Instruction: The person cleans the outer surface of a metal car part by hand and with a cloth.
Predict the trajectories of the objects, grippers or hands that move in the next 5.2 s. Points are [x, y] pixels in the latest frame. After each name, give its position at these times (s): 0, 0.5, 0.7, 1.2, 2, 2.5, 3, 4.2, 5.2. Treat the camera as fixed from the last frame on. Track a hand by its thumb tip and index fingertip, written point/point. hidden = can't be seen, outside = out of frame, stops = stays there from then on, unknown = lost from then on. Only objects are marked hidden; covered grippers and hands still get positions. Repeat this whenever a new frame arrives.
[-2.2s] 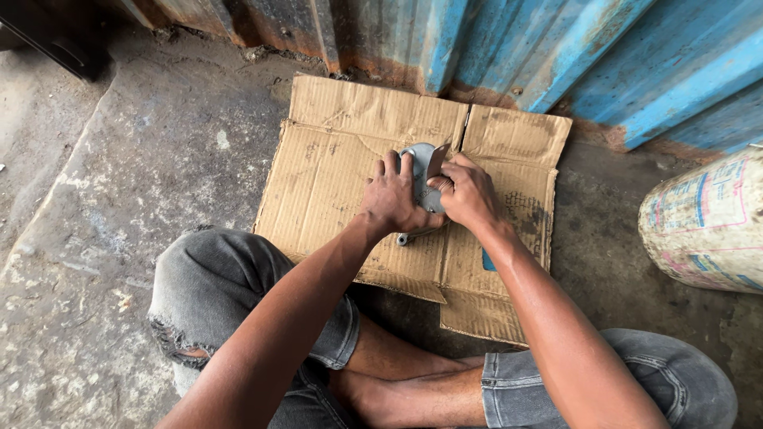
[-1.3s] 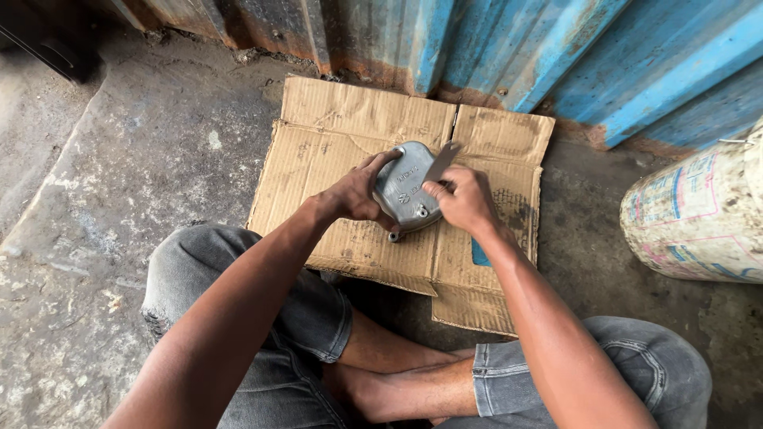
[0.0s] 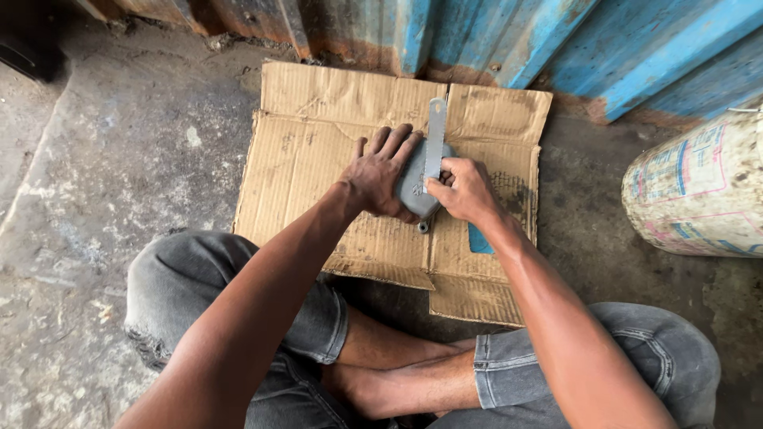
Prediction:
flat steel saw blade: [435, 142] [443, 146] [449, 147] [448, 147] [448, 152] [451, 153] [447, 155] [458, 146] [453, 150]
left hand: [411, 228]/[413, 135] [411, 228]/[413, 135] [410, 229]/[413, 134] [412, 228]/[413, 133] [410, 229]/[414, 134] [411, 229]/[412, 133] [410, 229]/[412, 132] [416, 170]/[411, 134] [418, 172]/[412, 133]

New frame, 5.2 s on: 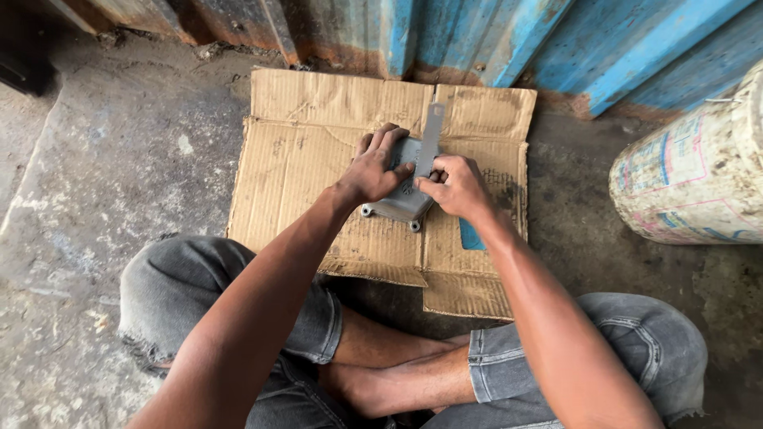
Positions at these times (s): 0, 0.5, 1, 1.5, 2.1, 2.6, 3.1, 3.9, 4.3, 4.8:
flat steel saw blade: [429, 142] [485, 144] [454, 155] stops
small blue abrasive cloth: [471, 234] [471, 234] [470, 233] [428, 190] [424, 193] [421, 174] hidden hidden hidden hidden
left hand: [410, 169]/[403, 131] [407, 198]/[406, 130] [399, 226]/[405, 131] stops
right hand: [417, 183]/[421, 175] [449, 171]/[456, 172] [462, 217]/[475, 219] [417, 186]/[424, 178] [415, 181]/[424, 181] [419, 178]/[413, 174] [426, 177]/[413, 173] [423, 177]/[417, 174] [418, 178]/[415, 173] [415, 181]/[411, 173]

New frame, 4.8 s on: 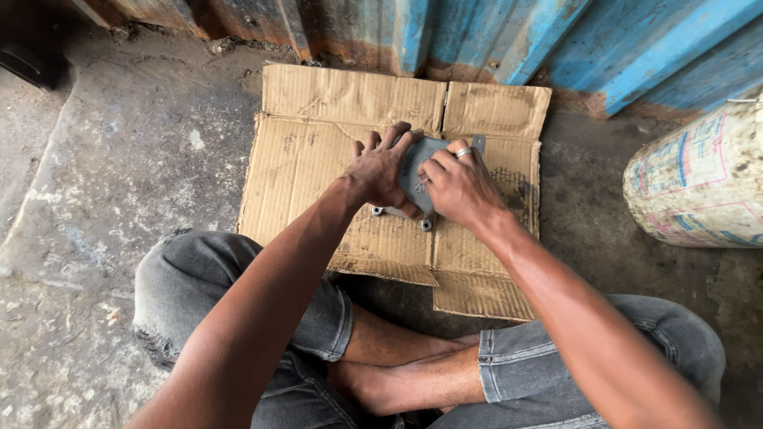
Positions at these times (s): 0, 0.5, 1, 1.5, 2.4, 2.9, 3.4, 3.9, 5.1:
flat steel saw blade: [478, 147] [478, 147] [478, 147] [478, 147] [482, 175] [474, 153] [449, 148] [441, 152] [433, 171]
small blue abrasive cloth: hidden hidden hidden [479, 169] [477, 225] stops
left hand: [415, 224]/[422, 134] [416, 224]/[422, 136] [416, 225]/[423, 136] [427, 198]/[422, 135] [400, 217]/[416, 132] stops
right hand: [427, 181]/[423, 173] [427, 182]/[428, 178] [427, 181]/[433, 179] [463, 176]/[468, 171] [481, 192]/[490, 178] [447, 155]/[445, 158] [430, 179]/[435, 168] [430, 180]/[435, 174] [425, 181]/[432, 178]

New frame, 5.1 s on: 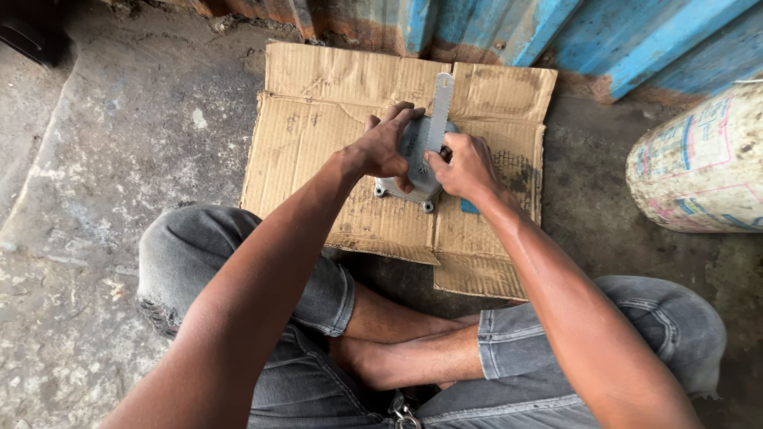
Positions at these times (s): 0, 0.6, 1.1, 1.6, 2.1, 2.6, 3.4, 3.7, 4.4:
flat steel saw blade: [439, 117] [439, 117] [437, 115] [442, 115] [465, 110] [456, 102] [446, 108] stops
left hand: [407, 194]/[417, 109] [410, 194]/[418, 110] [407, 194]/[418, 109] [400, 198]/[417, 112] [444, 194]/[398, 114] [443, 195]/[405, 109] stops
right hand: [427, 159]/[434, 156] [429, 160]/[437, 153] [429, 158]/[434, 152] [431, 156]/[438, 149] [443, 147]/[446, 145] [443, 144]/[449, 140] [443, 149]/[447, 145] [439, 150]/[444, 142] [442, 153]/[443, 148]

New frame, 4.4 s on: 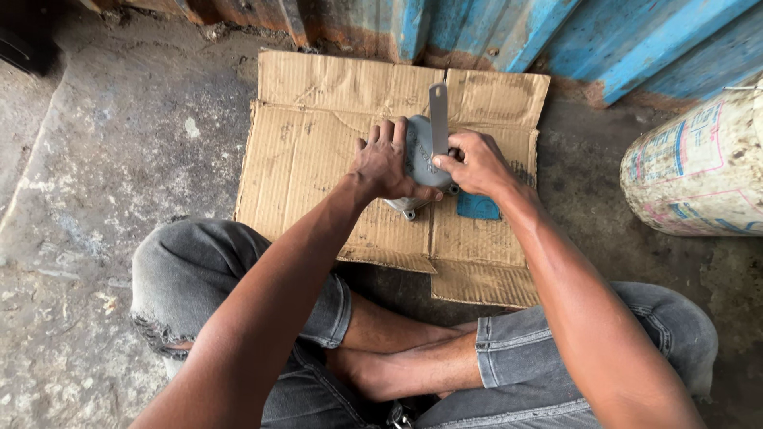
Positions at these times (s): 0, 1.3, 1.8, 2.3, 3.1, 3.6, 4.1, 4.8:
flat steel saw blade: [439, 123] [431, 154] [433, 139] [425, 134] [429, 128] stops

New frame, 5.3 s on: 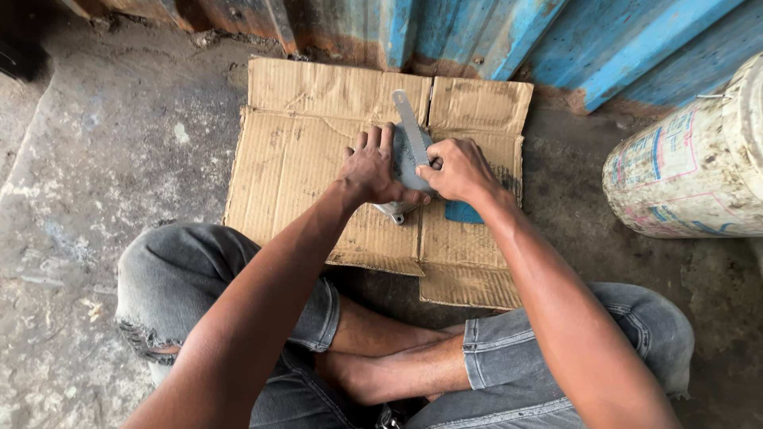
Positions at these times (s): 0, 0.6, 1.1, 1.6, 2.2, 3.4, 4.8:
flat steel saw blade: [411, 130] [439, 124] [444, 128] [427, 138] [429, 137] [428, 127] [451, 118]
left hand: [424, 209]/[384, 128] [425, 195]/[381, 129] [408, 184]/[377, 131] [403, 185]/[382, 129] [403, 187]/[379, 129] [405, 186]/[379, 126] [411, 177]/[377, 125]
right hand: [421, 175]/[427, 171] [428, 167]/[430, 161] [426, 169]/[428, 163] [421, 177]/[426, 173] [424, 174]/[431, 171] [419, 169]/[423, 164] [428, 155]/[431, 151]

